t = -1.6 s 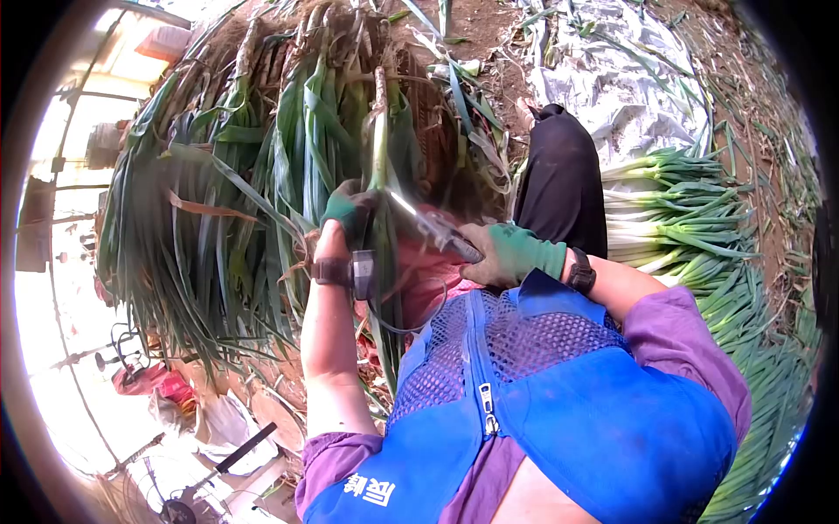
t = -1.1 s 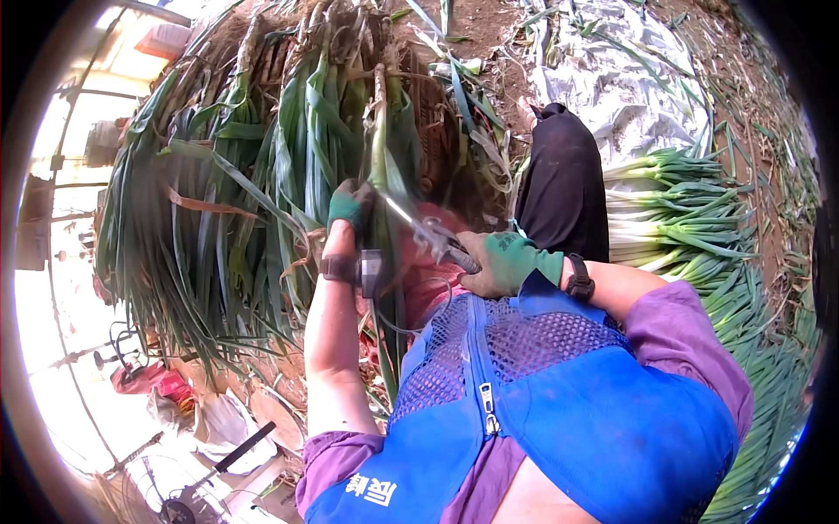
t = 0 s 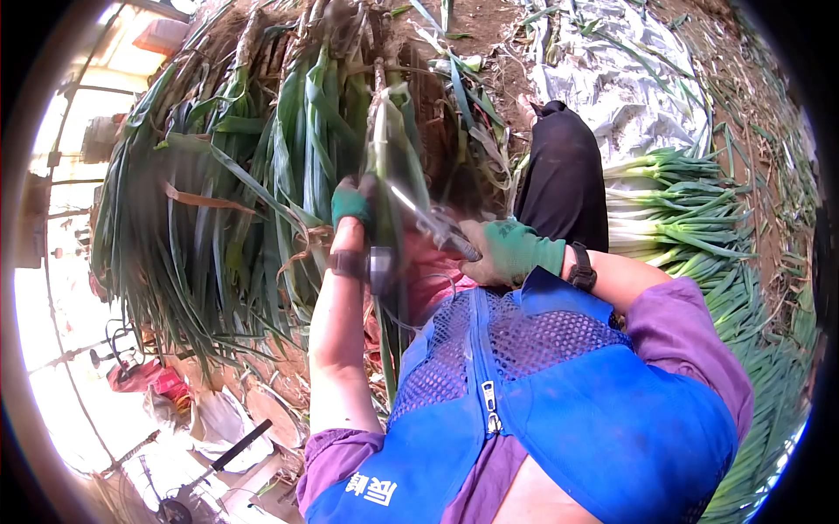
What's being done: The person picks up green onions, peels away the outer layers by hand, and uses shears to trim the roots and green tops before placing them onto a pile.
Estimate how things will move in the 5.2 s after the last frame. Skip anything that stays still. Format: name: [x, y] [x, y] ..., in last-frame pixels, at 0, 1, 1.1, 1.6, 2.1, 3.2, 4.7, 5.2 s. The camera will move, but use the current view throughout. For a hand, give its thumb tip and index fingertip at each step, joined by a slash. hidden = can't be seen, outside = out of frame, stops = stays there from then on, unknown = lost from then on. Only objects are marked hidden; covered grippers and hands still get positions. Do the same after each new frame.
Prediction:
metal air nozzle tool with hose: [439, 229] [431, 173] [448, 171] [427, 147] [419, 136] [443, 143] [418, 167] [421, 184]
green onion: [383, 196] [382, 191] [386, 198] [398, 218] [400, 216] [438, 233] stops
slender green onion: hidden hidden hidden hidden [313, 96] [309, 91] [377, 185] [376, 191]
left hand: [373, 175]/[365, 182] [394, 190]/[377, 181] [396, 195]/[389, 193] [406, 220]/[393, 214] [407, 228]/[393, 215] [315, 111]/[306, 103] [382, 190]/[374, 184] [384, 194]/[374, 183]
right hand: [467, 265]/[472, 240] [442, 201]/[455, 194] [457, 203]/[470, 197] [436, 172]/[447, 165] [426, 162]/[441, 153] [445, 173]/[465, 162] [431, 201]/[444, 189] [440, 222]/[449, 206]

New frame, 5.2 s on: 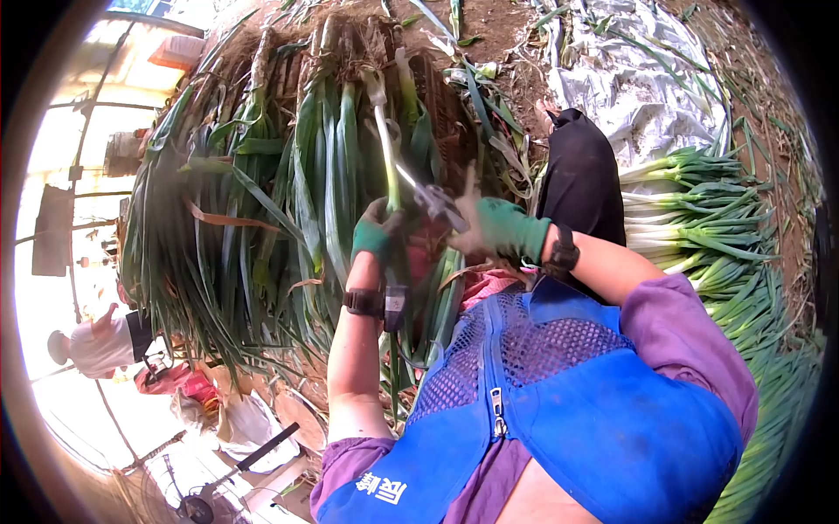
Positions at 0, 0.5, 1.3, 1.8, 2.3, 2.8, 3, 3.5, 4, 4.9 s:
metal air nozzle tool with hose: [437, 203] [416, 158] [457, 170] [456, 159] [455, 166] [377, 134] [376, 134] [374, 135] [455, 207] [450, 189]
slender green onion: [395, 210] [410, 236] [423, 249] [423, 249] [423, 249] hidden hidden hidden hidden hidden
green onion: hidden [307, 130] [310, 127] [332, 144] [364, 138] [337, 152] [348, 166] [334, 206] [398, 185] [404, 184]
left hand: [402, 212]/[393, 200] [416, 240]/[404, 228] [325, 131]/[292, 119] [332, 174]/[324, 165] [376, 153]/[354, 141] [338, 150]/[343, 149] [352, 171]/[358, 171] [344, 229]/[349, 221] [401, 184]/[395, 187] [407, 186]/[399, 189]
right hand: [456, 240]/[465, 223] [433, 185]/[445, 184] [461, 202]/[477, 194] [458, 191]/[473, 178] [456, 199]/[472, 187] [381, 155]/[391, 131] [378, 138]/[383, 113] [382, 151]/[395, 140] [470, 245]/[482, 229] [462, 224]/[476, 212]

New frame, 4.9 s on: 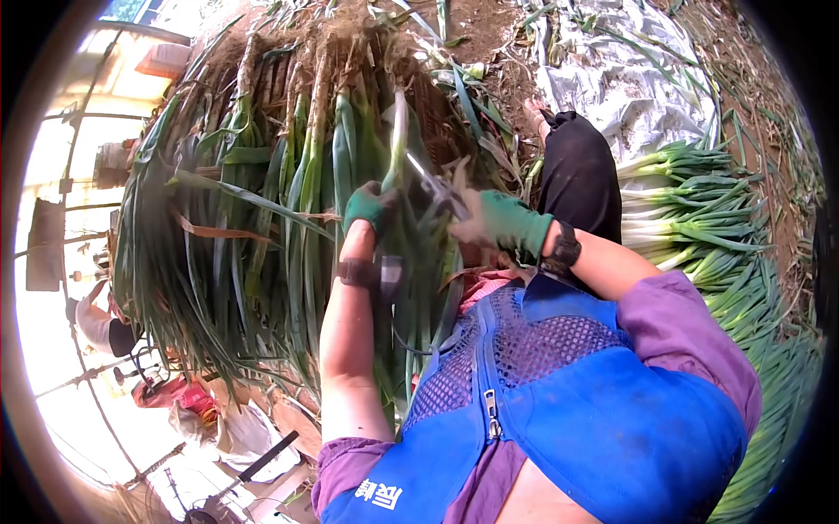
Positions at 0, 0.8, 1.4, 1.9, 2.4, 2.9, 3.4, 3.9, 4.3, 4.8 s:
metal air nozzle tool with hose: [442, 194] [420, 136] [429, 135] [455, 150] [441, 151] [433, 155] [441, 104] [474, 120] [464, 131] [438, 174]
green onion: [395, 190] [398, 209] [404, 206] [429, 218] [432, 246] stops
thick green onion: [345, 151] [345, 151] [345, 151] [345, 151] [343, 130] [345, 171] [399, 145] [195, 116] hidden hidden
leafy green onion: hidden hidden hidden hidden hidden hidden hidden [361, 159] [361, 159] [331, 190]
left hand: [397, 192]/[390, 195] [400, 207]/[400, 210] [406, 214]/[407, 216] [422, 213]/[408, 210] [350, 151]/[332, 144] [343, 203]/[340, 194] [392, 162]/[382, 156] [194, 168]/[185, 140] [58, 398]/[47, 374] [329, 221]/[328, 211]
right hand: [455, 228]/[469, 216] [429, 163]/[449, 170] [438, 163]/[456, 159] [453, 177]/[475, 181] [442, 182]/[471, 157] [432, 187]/[448, 184] [442, 143]/[449, 145] [474, 121]/[458, 135] [450, 147]/[459, 157] [438, 204]/[451, 208]

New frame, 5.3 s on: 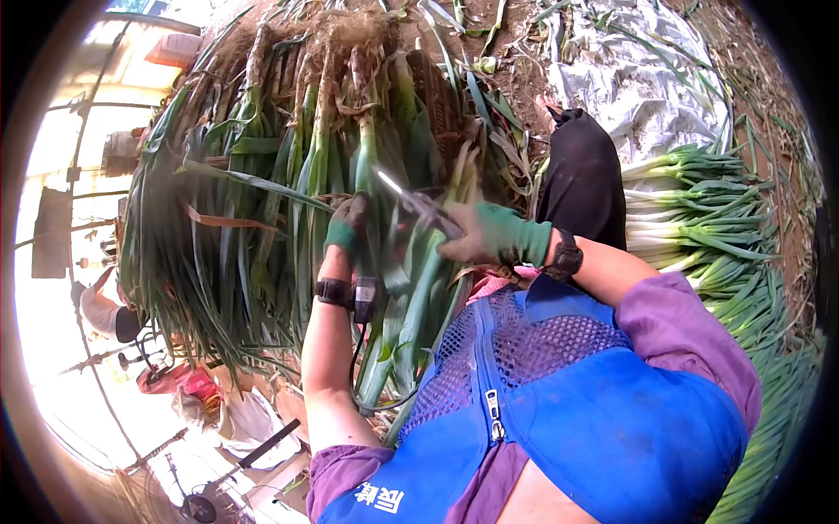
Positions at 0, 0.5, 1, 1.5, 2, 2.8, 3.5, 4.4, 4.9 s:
metal air nozzle tool with hose: [426, 210] [429, 190] [418, 202] [400, 121] [387, 98] [482, 112] [470, 188] [487, 170] [470, 160]
leafy green onion: [366, 183] [375, 176] [367, 183] [379, 174] [382, 189] [401, 196] [423, 198] [443, 208] [435, 208]
left hand: [361, 195]/[371, 204] [358, 195]/[372, 199] [359, 189]/[375, 193] [379, 197]/[385, 201] [384, 215]/[390, 218] [393, 221]/[395, 223] [404, 172]/[407, 175] [369, 190]/[369, 191] [339, 165]/[321, 156]
right hand: [443, 247]/[457, 230] [439, 225]/[455, 212] [433, 237]/[450, 216] [401, 150]/[420, 147] [394, 121]/[409, 120] [470, 137]/[485, 136] [477, 219]/[491, 219] [485, 198]/[493, 201] [462, 189]/[472, 186]

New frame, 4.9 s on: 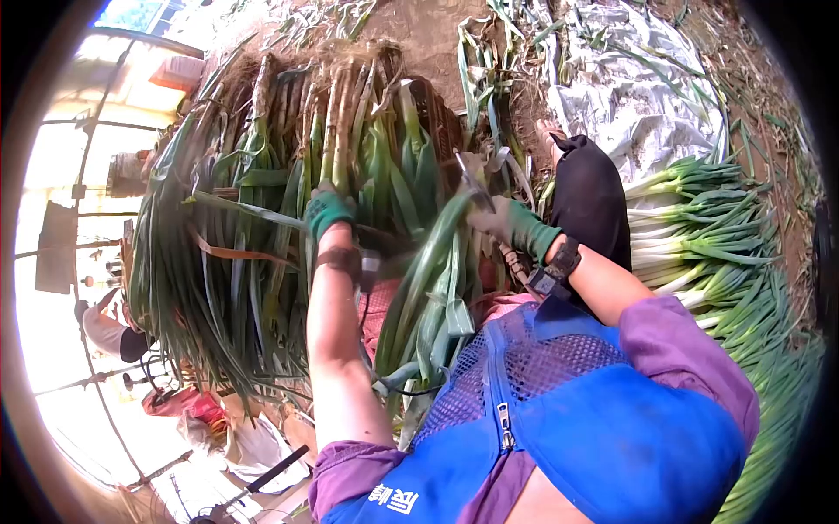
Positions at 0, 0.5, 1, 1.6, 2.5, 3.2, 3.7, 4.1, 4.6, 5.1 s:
metal air nozzle tool with hose: [477, 193] [471, 199] [458, 249] [457, 223] [431, 143] [461, 166] [513, 173] hidden hidden hidden
long green onion: [337, 196] [284, 226] [400, 240] [397, 226] [394, 241] [395, 228] [416, 221] [432, 218] [366, 199] hidden
left hand: [348, 199]/[330, 190] [292, 203]/[300, 213] [397, 240]/[396, 240] [406, 234]/[385, 218] [406, 247]/[397, 240] [401, 227]/[396, 221] [428, 222]/[421, 226] [445, 230]/[439, 234] [377, 185]/[380, 195] [461, 224]/[442, 224]
right hand: [471, 222]/[480, 218] [467, 229]/[472, 225] [474, 281]/[484, 267] [463, 257]/[482, 255] [434, 166]/[450, 176] [462, 196]/[475, 189] [512, 191]/[526, 184] [464, 206]/[462, 204] [495, 130]/[496, 128] [464, 199]/[461, 209]

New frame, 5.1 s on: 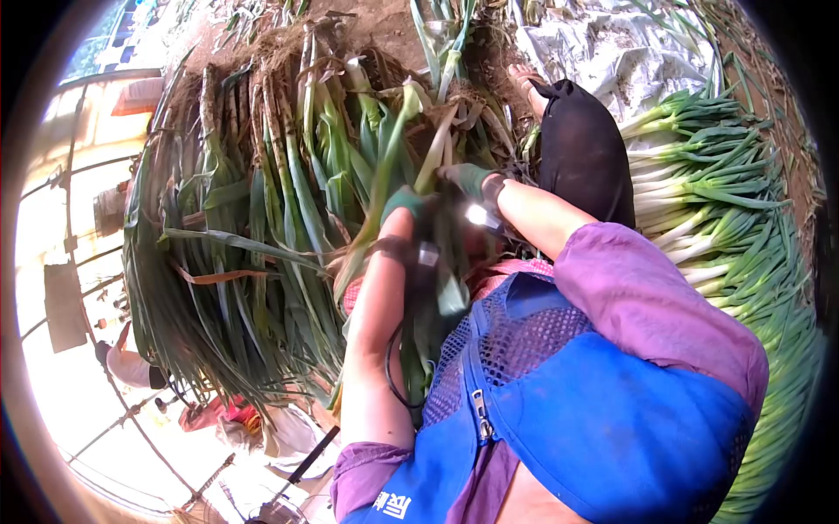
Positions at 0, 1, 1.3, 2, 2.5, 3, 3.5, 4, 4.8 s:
bunch of three green onions: [422, 210] [302, 286] [292, 319] [320, 335] [320, 342] [335, 332] [339, 335] [336, 339] [227, 325]
peeled onion skins and leaves: hidden [327, 103] [277, 165] [350, 123] [330, 175] outside hidden hidden hidden
papery onion skin: hidden hidden hidden hidden hidden [306, 104] [382, 116] outside hidden
left hand: [435, 196]/[418, 197] [305, 283]/[319, 263] [297, 338]/[310, 291] [320, 378]/[359, 328] [316, 378]/[349, 341] [338, 352]/[357, 324] [349, 362]/[369, 332] [348, 361]/[359, 333] [225, 320]/[232, 294]
right hand: [436, 167]/[436, 177] [300, 268]/[293, 257] [299, 252]/[277, 230] [317, 170]/[315, 168] [356, 217]/[341, 215] outside [366, 95]/[353, 85] outside outside

